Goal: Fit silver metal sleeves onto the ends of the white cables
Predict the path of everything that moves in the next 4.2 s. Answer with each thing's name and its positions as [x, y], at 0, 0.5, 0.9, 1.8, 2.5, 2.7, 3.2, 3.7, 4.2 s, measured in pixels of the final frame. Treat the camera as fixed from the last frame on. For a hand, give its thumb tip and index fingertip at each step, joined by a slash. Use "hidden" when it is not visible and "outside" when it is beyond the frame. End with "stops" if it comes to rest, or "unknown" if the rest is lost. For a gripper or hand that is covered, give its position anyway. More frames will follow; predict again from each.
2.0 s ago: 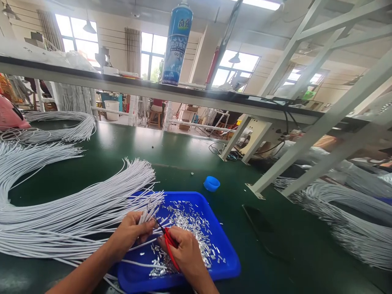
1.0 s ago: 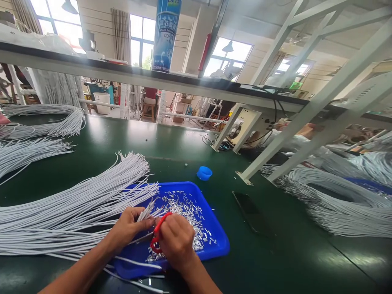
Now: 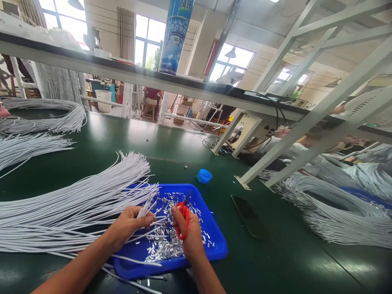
red-handled scissors: [183, 217] [175, 216] [185, 210] [178, 225] [179, 222] [173, 219] [172, 217] [189, 209] [183, 207]
bunch of white cables: [143, 213] [149, 209] [157, 202] [152, 203] [154, 203] [153, 200] [158, 208] [158, 202] [154, 194]
left hand: [198, 220]/[197, 224] [202, 221]/[196, 231] [210, 217]/[207, 214] [207, 209]/[205, 208] [208, 209]/[204, 213] [207, 205]/[202, 212] [211, 216]/[201, 225] [209, 213]/[205, 219] [202, 216]/[200, 210]
right hand: [217, 206]/[217, 217] [205, 218]/[204, 225] [215, 214]/[212, 212] [209, 226]/[223, 237] [208, 225]/[213, 229] [210, 220]/[213, 227] [212, 215]/[213, 224] [219, 211]/[217, 211] [214, 215]/[215, 220]

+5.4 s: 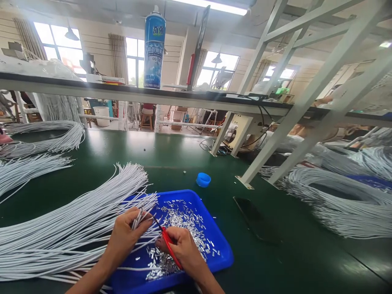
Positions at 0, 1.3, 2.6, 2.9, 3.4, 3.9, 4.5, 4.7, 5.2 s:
red-handled scissors: [167, 240] [176, 225] [170, 236] [177, 226] [194, 223] [173, 232] [170, 240] [168, 241] [168, 243]
bunch of white cables: [138, 220] [150, 226] [144, 218] [147, 225] [149, 224] [145, 225] [139, 218] [139, 220] [140, 222]
left hand: [195, 222]/[195, 224] [202, 237]/[198, 244] [199, 219]/[198, 229] [206, 227]/[198, 240] [202, 233]/[205, 230] [202, 241]/[198, 234] [198, 224]/[196, 223] [197, 224]/[196, 224] [198, 224]/[197, 226]
right hand: [199, 241]/[217, 251] [206, 227]/[207, 231] [205, 237]/[220, 247] [208, 226]/[206, 229] [227, 212]/[227, 226] [203, 231]/[203, 228] [204, 241]/[217, 252] stops

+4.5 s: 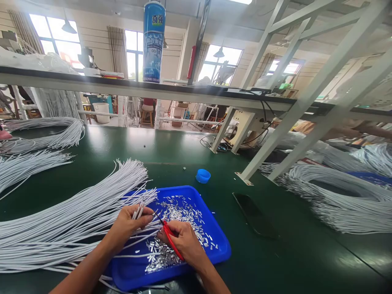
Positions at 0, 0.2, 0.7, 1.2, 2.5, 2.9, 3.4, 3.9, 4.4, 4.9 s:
red-handled scissors: [169, 234] [168, 235] [167, 237] [178, 224] [174, 231] [172, 237] [170, 239] [168, 238] [162, 234] [179, 228]
bunch of white cables: [138, 213] [139, 215] [140, 217] [142, 221] [146, 218] [143, 215] [141, 219] [138, 227] [147, 226] [150, 225]
left hand: [197, 219]/[196, 218] [197, 218]/[196, 219] [197, 219]/[196, 221] [201, 224]/[198, 232] [200, 222]/[198, 223] [196, 215]/[195, 217] [198, 218]/[197, 220] [196, 220]/[192, 226] [204, 225]/[195, 232] [204, 229]/[196, 236]
right hand: [203, 235]/[216, 246] [203, 234]/[217, 245] [201, 235]/[216, 245] [208, 223]/[207, 228] [204, 227]/[203, 230] [203, 232]/[210, 243] [201, 235]/[217, 246] [200, 239]/[211, 245] [206, 225]/[209, 234] [207, 225]/[207, 235]

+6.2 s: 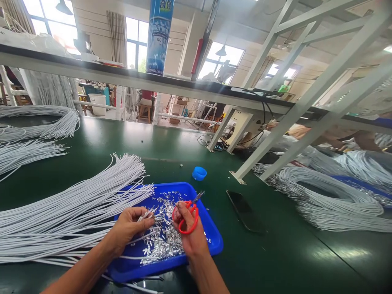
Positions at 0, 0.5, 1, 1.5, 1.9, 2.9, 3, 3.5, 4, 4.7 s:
red-handled scissors: [189, 213] [175, 221] [163, 229] [163, 231] [169, 226] [170, 228] [167, 227] [164, 232] [168, 229] [182, 217]
bunch of white cables: [144, 217] [145, 215] [139, 208] [140, 212] [141, 211] [141, 212] [141, 210] [138, 213] [140, 212] [144, 217]
left hand: [200, 222]/[193, 228] [201, 222]/[196, 224] [194, 209]/[191, 216] [194, 213]/[189, 223] [195, 214]/[188, 224] [194, 223]/[194, 215] [194, 221]/[191, 215] [195, 218]/[193, 217] [195, 214]/[192, 223] [198, 228]/[199, 225]
right hand: [217, 208]/[214, 216] [201, 221]/[201, 221] [195, 229]/[204, 236] [195, 230]/[210, 242] [200, 225]/[207, 232] [201, 226]/[207, 228] [200, 227]/[210, 234] [199, 232]/[215, 240] [200, 228]/[211, 236] [213, 211]/[214, 221]

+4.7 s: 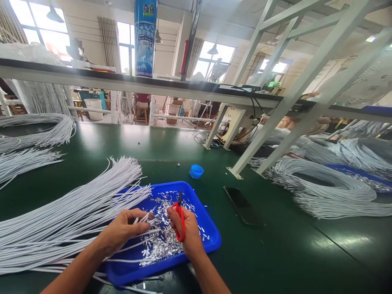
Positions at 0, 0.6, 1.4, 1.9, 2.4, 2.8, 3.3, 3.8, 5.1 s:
red-handled scissors: [179, 218] [163, 232] [161, 232] [160, 236] [165, 226] [169, 226] [169, 230] [169, 233] [168, 229]
bunch of white cables: [141, 220] [131, 214] [131, 216] [133, 218] [140, 225] [138, 227] [137, 229] [137, 232] [138, 221]
left hand: [195, 228]/[196, 225] [189, 216]/[189, 214] [188, 214]/[189, 214] [190, 214]/[190, 222] [196, 223]/[191, 234] [199, 229]/[195, 231] [196, 225]/[193, 227] [194, 228]/[192, 236] [196, 223]/[193, 225]
right hand: [209, 210]/[211, 220] [196, 231]/[208, 239] [197, 230]/[206, 239] [196, 230]/[206, 239] [197, 221]/[197, 227] [201, 218]/[202, 228] [201, 216]/[202, 221] [199, 224]/[198, 231] [196, 224]/[196, 224]

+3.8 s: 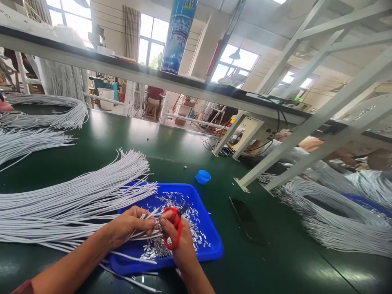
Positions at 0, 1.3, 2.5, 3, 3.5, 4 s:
red-handled scissors: [175, 225] [175, 220] [167, 220] [189, 209] [171, 221] [169, 224]
bunch of white cables: [146, 218] [148, 208] [144, 201] [149, 209] [147, 202] [144, 206]
left hand: [201, 224]/[198, 232] [203, 220]/[198, 222] [197, 212]/[194, 212] [203, 220]/[201, 225] [202, 211]/[200, 211] [202, 211]/[200, 215]
right hand: [205, 221]/[203, 228] [202, 221]/[201, 221] [202, 221]/[210, 231] [223, 205]/[219, 210] [206, 225]/[216, 236] [203, 225]/[214, 240]

